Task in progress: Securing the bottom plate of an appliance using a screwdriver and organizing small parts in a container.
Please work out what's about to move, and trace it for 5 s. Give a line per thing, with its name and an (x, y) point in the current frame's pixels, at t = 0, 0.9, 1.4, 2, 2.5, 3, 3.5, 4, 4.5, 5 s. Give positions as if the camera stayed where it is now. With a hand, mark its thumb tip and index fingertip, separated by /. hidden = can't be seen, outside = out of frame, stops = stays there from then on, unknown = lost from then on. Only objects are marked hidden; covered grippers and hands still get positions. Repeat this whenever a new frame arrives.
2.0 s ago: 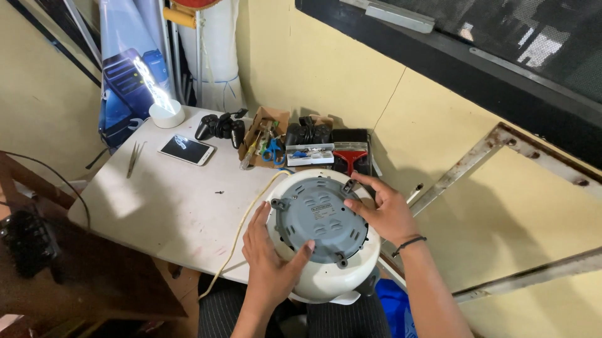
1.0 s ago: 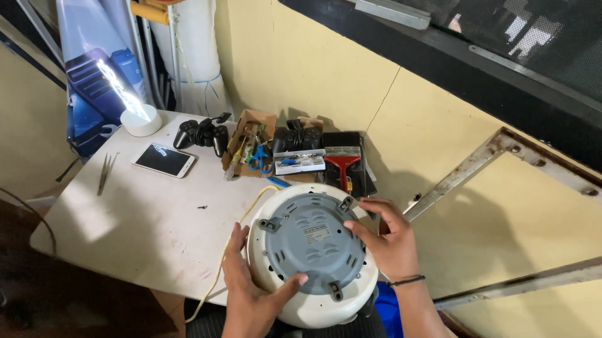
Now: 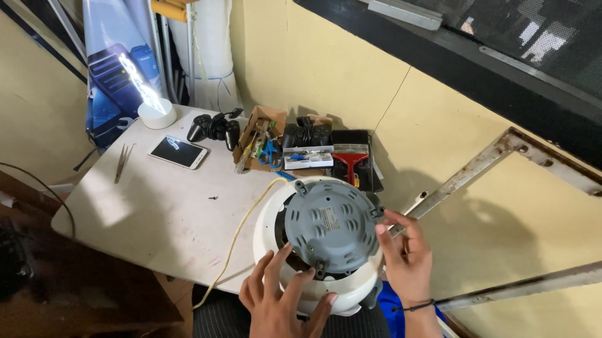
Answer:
round gray appliance bottom plate: (333, 226) (336, 238) (347, 245) (337, 242) (337, 236) (334, 235) (329, 233) stops
left hand: (334, 291)/(313, 276) (321, 291)/(314, 283) (328, 297)/(323, 287) (302, 280)/(297, 269) (309, 275)/(308, 271) (309, 277)/(306, 273) (303, 276)/(300, 272) (308, 277)/(296, 271) (304, 283)/(294, 272) (309, 286)/(300, 274)
right hand: (381, 229)/(385, 215) (390, 230)/(388, 221) (403, 241)/(401, 230) (392, 253)/(396, 240) (392, 230)/(394, 221) (388, 230)/(390, 221) (380, 230)/(381, 218) (373, 231)/(374, 218) (374, 231)/(373, 221) (383, 231)/(387, 212)

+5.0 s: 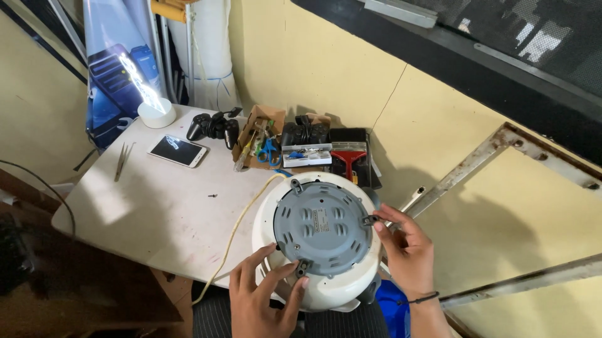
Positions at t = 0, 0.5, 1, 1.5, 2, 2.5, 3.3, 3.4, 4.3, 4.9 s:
round gray appliance bottom plate: (322, 227) (322, 230) (325, 231) (321, 234) (322, 241) (325, 240) (323, 233) stops
blue-handled screwdriver: hidden hidden (419, 287) (356, 265) (353, 254) (394, 289) (378, 301) (379, 302) (401, 258) (410, 269)
left hand: (304, 278)/(296, 266) (317, 285)/(269, 225) (297, 234)/(269, 198) (297, 237)/(285, 212) (296, 257)/(279, 225) (318, 286)/(256, 239) (312, 275)/(298, 270) (313, 276)/(300, 267) (269, 262)/(274, 247) (277, 267)/(276, 253)
right hand: (378, 224)/(382, 206) (375, 232)/(373, 221) (459, 265)/(465, 253) (366, 269)/(363, 269) (367, 266)/(357, 250) (396, 298)/(400, 282) (395, 292)/(375, 285) (396, 292)/(375, 298) (368, 264)/(373, 241) (379, 260)/(392, 272)

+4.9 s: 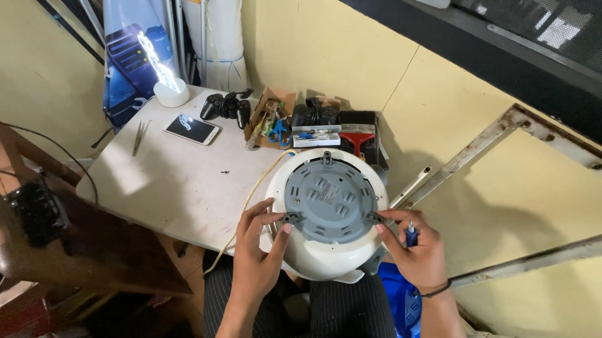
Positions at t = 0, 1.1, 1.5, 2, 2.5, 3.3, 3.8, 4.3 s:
round gray appliance bottom plate: (329, 199) (329, 199) (355, 198) (338, 197) (347, 204) (333, 204) (331, 198) (330, 198)
blue-handled screwdriver: (411, 235) (405, 234) (441, 225) (422, 224) (420, 265) (417, 242) (407, 234) (404, 234)
left hand: (287, 227)/(285, 217) (292, 232)/(288, 218) (280, 231)/(268, 202) (290, 235)/(285, 218) (295, 237)/(289, 217) (309, 236)/(300, 220) (301, 222)/(296, 212) (302, 223)/(296, 212)
right hand: (382, 226)/(393, 238) (379, 224)/(396, 242) (413, 207)/(428, 229) (392, 212)/(409, 233) (393, 242)/(410, 267) (386, 224)/(405, 251) (380, 220)/(396, 241) (379, 221)/(395, 241)

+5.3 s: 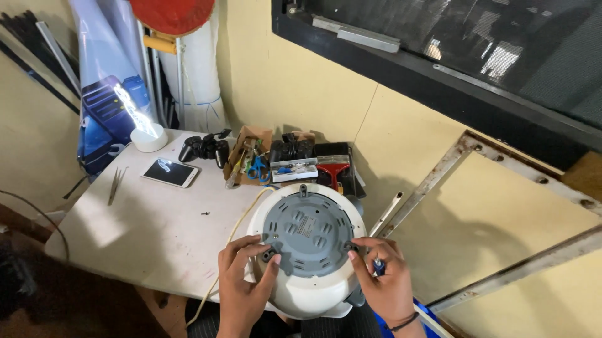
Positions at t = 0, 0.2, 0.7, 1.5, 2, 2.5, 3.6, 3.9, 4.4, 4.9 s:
left hand: (278, 259)/(271, 248) (277, 257)/(271, 247) (281, 257)/(273, 246) (283, 260)/(273, 251) (284, 260)/(275, 250) (290, 288)/(271, 245) (264, 258)/(275, 248) (278, 262)/(273, 250) (284, 261)/(273, 251) (283, 261)/(274, 249)

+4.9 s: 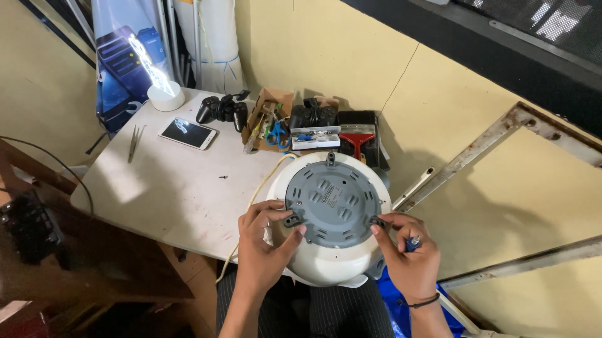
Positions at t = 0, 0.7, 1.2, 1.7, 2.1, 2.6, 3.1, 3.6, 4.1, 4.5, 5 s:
blue-handled screwdriver: (412, 244) (413, 241) (409, 242) (407, 242) (390, 213) (361, 217) (357, 221) (357, 220) (359, 218) (367, 210) (368, 211)
left hand: (303, 229)/(294, 216) (304, 230)/(293, 220) (306, 231)/(296, 215) (313, 224)/(306, 186) (309, 223)/(315, 190) (332, 226)/(316, 194) (330, 226)/(317, 191) (322, 222)/(318, 190) (324, 228)/(319, 192) (328, 224)/(315, 191) (328, 224)/(316, 192)
right hand: (378, 229)/(399, 253) (377, 229)/(399, 251) (376, 229)/(397, 250) (374, 229)/(395, 250) (362, 213)/(383, 215) (335, 227)/(367, 222) (340, 229)/(369, 223) (339, 229)/(366, 223) (341, 229)/(366, 223) (343, 224)/(369, 214) (342, 225)/(369, 213)

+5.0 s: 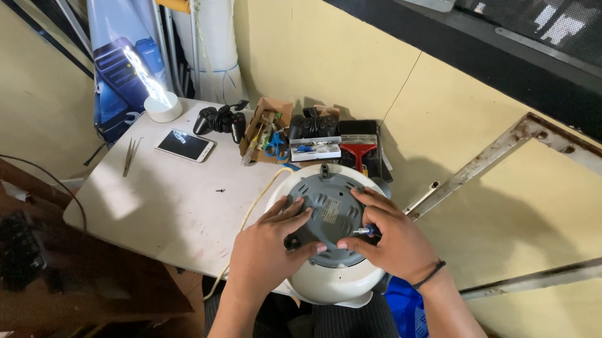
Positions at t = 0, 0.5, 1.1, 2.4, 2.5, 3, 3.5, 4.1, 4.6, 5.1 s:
blue-handled screwdriver: (368, 230) (365, 231) (370, 233) (414, 256) (413, 258) (420, 257) stops
right hand: (341, 245)/(369, 232) (340, 243)/(371, 235) (341, 250)/(371, 236) (381, 247)/(408, 261) (382, 245)/(406, 263) (384, 245)/(407, 266) (386, 246)/(413, 266) stops

